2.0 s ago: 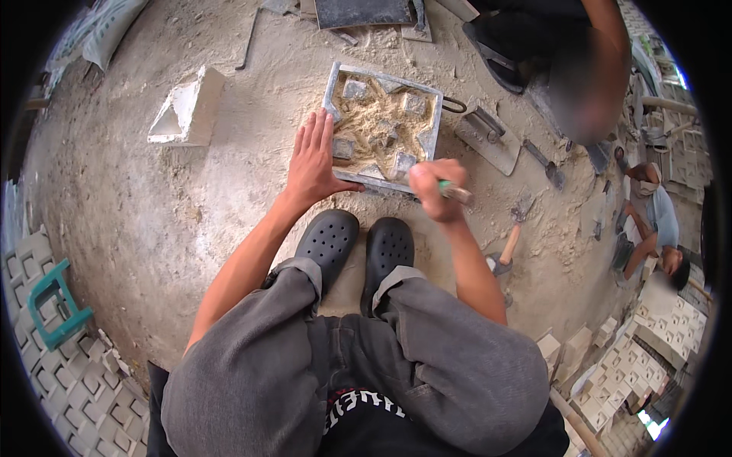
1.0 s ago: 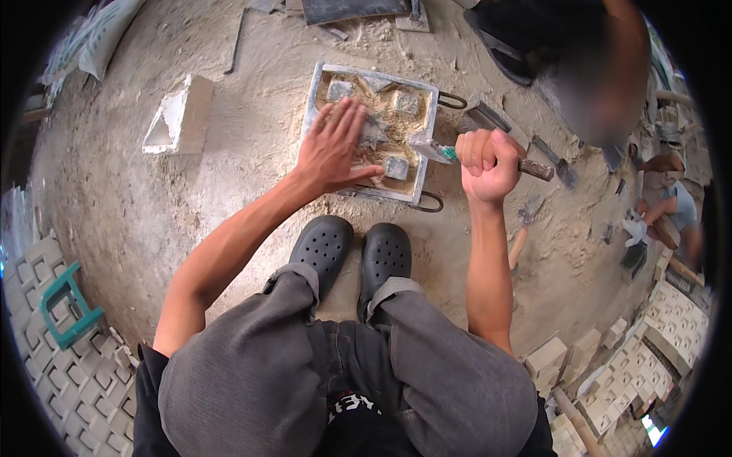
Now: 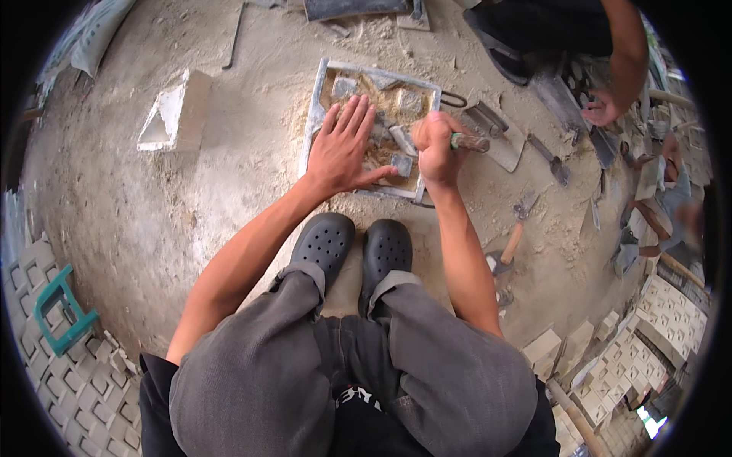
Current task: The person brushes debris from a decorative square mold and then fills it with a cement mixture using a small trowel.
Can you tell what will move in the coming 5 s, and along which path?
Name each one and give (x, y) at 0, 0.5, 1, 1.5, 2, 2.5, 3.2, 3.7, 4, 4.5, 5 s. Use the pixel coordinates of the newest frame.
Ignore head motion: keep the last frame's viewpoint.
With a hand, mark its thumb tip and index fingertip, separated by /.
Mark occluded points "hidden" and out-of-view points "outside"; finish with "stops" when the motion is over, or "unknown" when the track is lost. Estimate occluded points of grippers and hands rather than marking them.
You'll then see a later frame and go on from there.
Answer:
green-handled metal tamping tool: (435, 141) (434, 137) (434, 106) (431, 91) (409, 67) (401, 67) (396, 71) (374, 82) (397, 65) (402, 58) (402, 64)
right hand: (435, 112)/(430, 144) (438, 102)/(436, 139) (436, 68)/(434, 106) (432, 49)/(436, 90) (407, 24)/(411, 60) (394, 28)/(403, 66) (410, 10)/(418, 61) (373, 36)/(392, 70) (392, 28)/(412, 66) (413, 0)/(426, 51) (407, 9)/(411, 55)

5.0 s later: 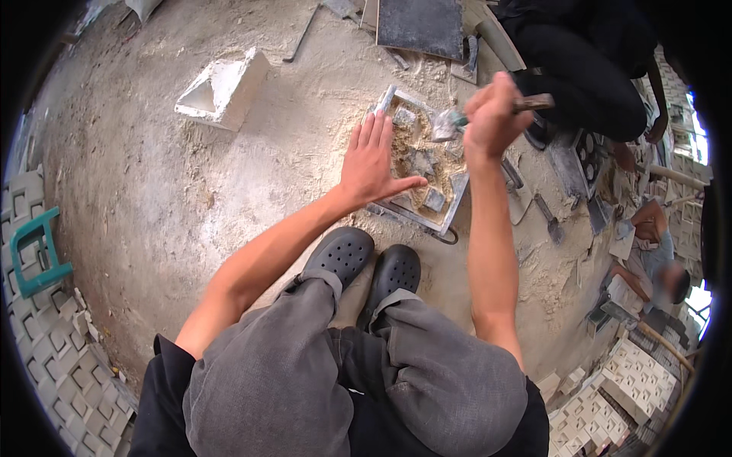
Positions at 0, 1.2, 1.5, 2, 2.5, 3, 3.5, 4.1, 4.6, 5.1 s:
green-handled metal tamping tool: (482, 115) (452, 112) (440, 125) (436, 130) (433, 120) (445, 134) (486, 140) (495, 141) (484, 112) (513, 137)
left hand: (424, 186)/(385, 115) (397, 185)/(363, 121) (401, 193)/(366, 126) (402, 196)/(368, 124) (403, 193)/(368, 118) (393, 198)/(363, 120) (403, 191)/(385, 121) (423, 189)/(417, 127) (415, 182)/(395, 121) (415, 194)/(415, 137)
right hand: (499, 72)/(492, 111) (452, 84)/(456, 119) (439, 93)/(433, 126) (441, 90)/(428, 119) (443, 87)/(427, 116) (471, 93)/(458, 125) (506, 104)/(491, 135) (506, 106)/(490, 135) (480, 82)/(475, 116) (516, 103)/(500, 136)

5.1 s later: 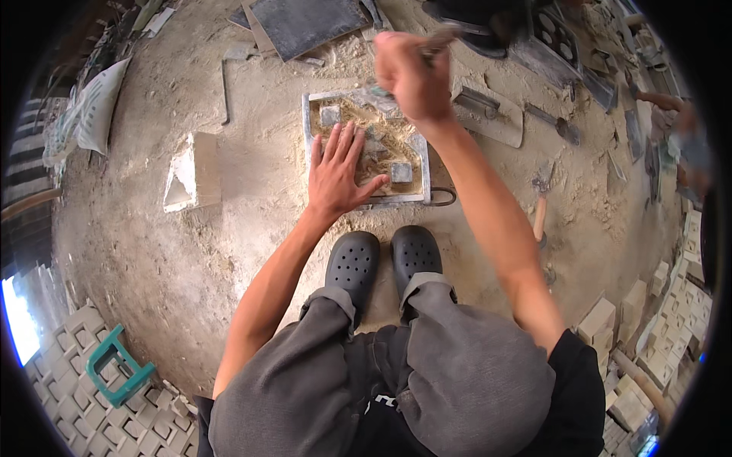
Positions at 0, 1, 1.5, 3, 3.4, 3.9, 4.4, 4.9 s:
green-handled metal tamping tool: (406, 74) (451, 129) (413, 152) (396, 158) (368, 153) (365, 140) (350, 147) (377, 134)
left hand: (386, 177)/(355, 126) (381, 178)/(342, 124) (348, 166)/(334, 122) (327, 155)/(319, 119) (327, 154)/(321, 116) (314, 155)/(301, 122) (313, 157)/(303, 122) (370, 170)/(334, 131)
right hand: (380, 40)/(394, 82) (444, 94)/(446, 135) (390, 137)/(411, 155) (388, 116)/(397, 150) (362, 128)/(377, 154) (358, 117)/(378, 137) (337, 136)/(362, 151) (370, 101)/(386, 133)

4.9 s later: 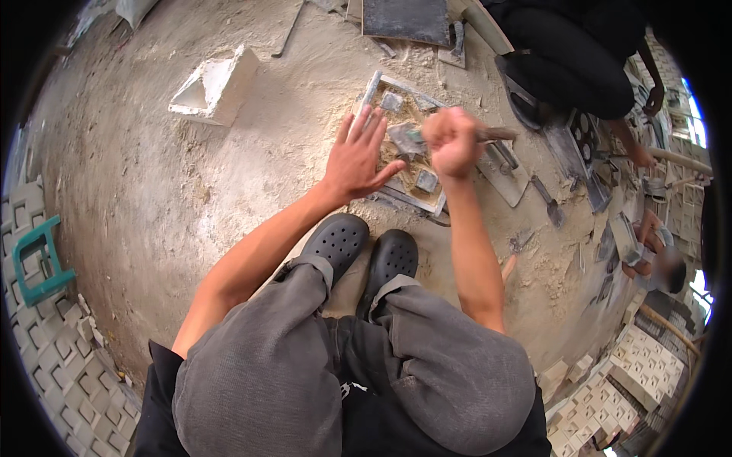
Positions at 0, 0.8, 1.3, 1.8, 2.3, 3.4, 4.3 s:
green-handled metal tamping tool: (441, 137) (485, 171) (471, 162) (450, 151) (453, 180) (471, 237) (466, 241)
left hand: (402, 164)/(383, 115) (391, 193)/(360, 130) (388, 203)/(354, 128) (379, 201)/(342, 128) (403, 201)/(406, 139) (370, 192)/(372, 134) (322, 195)/(344, 133)
right hand: (453, 110)/(448, 141) (510, 160)/(500, 188) (478, 137)/(465, 171) (456, 118)/(438, 145) (478, 169)/(448, 169) (478, 254)/(474, 257) (502, 261)/(510, 263)

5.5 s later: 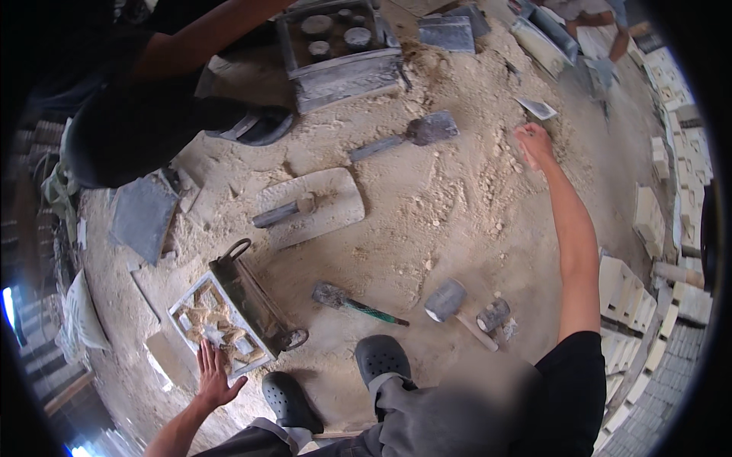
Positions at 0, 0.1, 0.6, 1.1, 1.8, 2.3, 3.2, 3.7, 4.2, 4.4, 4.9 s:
small wooden-handled trowel: (528, 131) (520, 126) (494, 99) (498, 131) (431, 221) (265, 305) (238, 331) (242, 328) (238, 328) stops
left hand: (245, 380)/(213, 346) (244, 379)/(213, 346) (244, 380)/(215, 347) (244, 376)/(216, 340) (235, 359)/(196, 317) (237, 355)/(187, 308) (218, 327)/(193, 298) (215, 321)/(193, 298) (220, 320)/(198, 301) (217, 314)/(197, 305) (216, 315)/(203, 313)
right hand: (514, 131)/(519, 131) (510, 131)/(514, 132) (486, 102)/(492, 105) (491, 140)/(499, 139) (437, 242)/(443, 220) (286, 324)/(281, 300) (251, 343)/(237, 328) (266, 339)/(240, 325) (266, 337)/(237, 328) (264, 338)/(234, 329) (257, 341)/(239, 329)

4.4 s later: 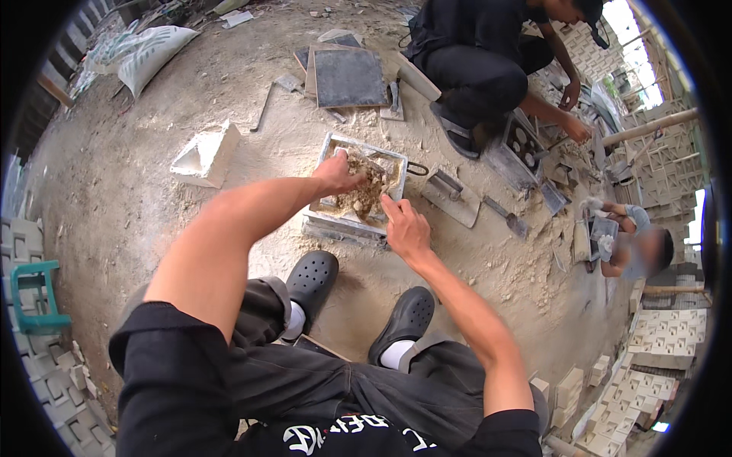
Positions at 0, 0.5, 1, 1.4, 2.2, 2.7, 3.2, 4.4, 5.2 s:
small wooden-handled trowel: (379, 198) (379, 197) (406, 202) (393, 206) (381, 209) (384, 196) (384, 190) (385, 206) (356, 176)
left hand: (366, 178)/(341, 159) (359, 178)/(344, 166) (335, 178)/(345, 162) (353, 194)/(344, 165) (359, 208)/(329, 162) (365, 202)/(334, 157) (363, 188)/(345, 150) (343, 155)/(339, 133) (349, 183)/(333, 126)
right hand: (393, 222)/(385, 196) (384, 218)/(383, 200) (404, 228)/(411, 206) (399, 234)/(404, 211) (393, 231)/(389, 214) (393, 220)/(391, 200) (392, 214)/(397, 193) (388, 218)/(390, 206) (361, 180)/(363, 169)

